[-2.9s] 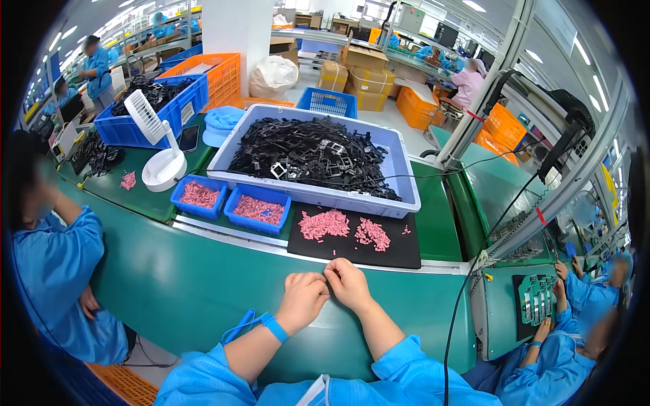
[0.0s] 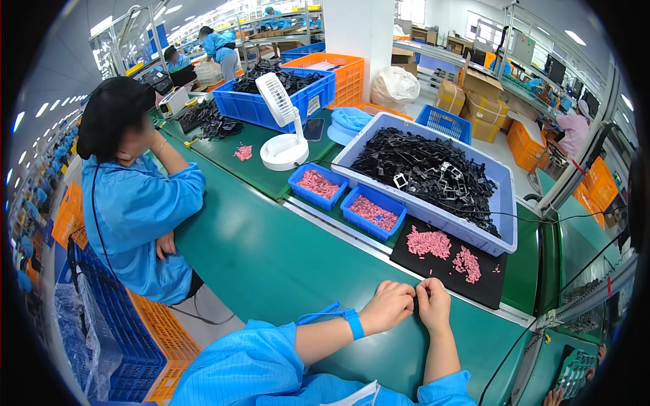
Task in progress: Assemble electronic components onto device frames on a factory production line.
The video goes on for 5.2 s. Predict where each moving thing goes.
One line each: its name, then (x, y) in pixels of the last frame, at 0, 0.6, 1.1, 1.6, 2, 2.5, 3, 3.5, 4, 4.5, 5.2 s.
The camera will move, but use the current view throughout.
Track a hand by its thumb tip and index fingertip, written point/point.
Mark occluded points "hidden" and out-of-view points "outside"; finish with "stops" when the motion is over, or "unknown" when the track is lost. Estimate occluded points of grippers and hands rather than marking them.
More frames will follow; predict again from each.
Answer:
left hand: (408, 311)/(407, 310) (409, 312)/(408, 311) (410, 311)/(410, 310) (409, 311)/(409, 311) (411, 310)/(409, 308) (416, 300)/(412, 298) (420, 279)/(416, 278) (434, 275)/(431, 276) stops
right hand: (420, 288)/(423, 288) (421, 288)/(423, 289) (422, 288)/(424, 289) (422, 288)/(424, 290) (422, 286)/(424, 287) (425, 280)/(425, 283) (423, 272)/(424, 276) (436, 271)/(436, 272) (437, 270)/(437, 271) (436, 270)/(438, 269) (448, 277)/(445, 277)

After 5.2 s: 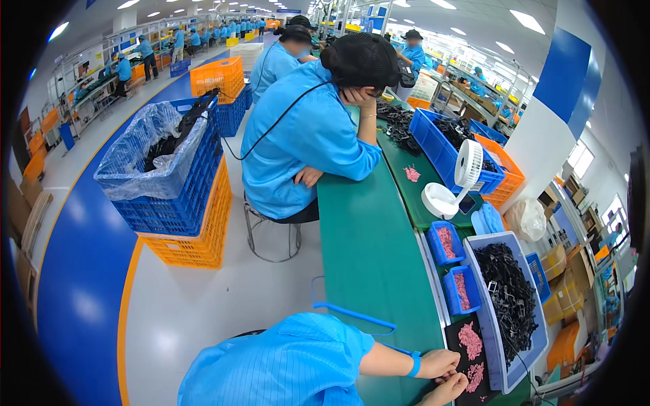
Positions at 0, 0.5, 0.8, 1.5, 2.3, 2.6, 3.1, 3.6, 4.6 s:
right hand: (458, 373)/(456, 372) (459, 375)/(458, 373) (460, 374)/(458, 372) (463, 373)/(457, 373) (461, 372)/(457, 371) (456, 372)/(453, 374) (453, 370)/(450, 374) (449, 370)/(447, 372) (445, 366)/(445, 367)

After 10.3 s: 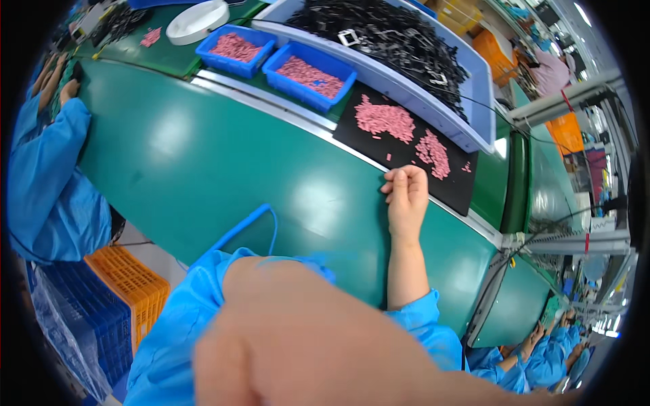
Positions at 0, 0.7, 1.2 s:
left hand: (271, 347)/(296, 365) outside outside

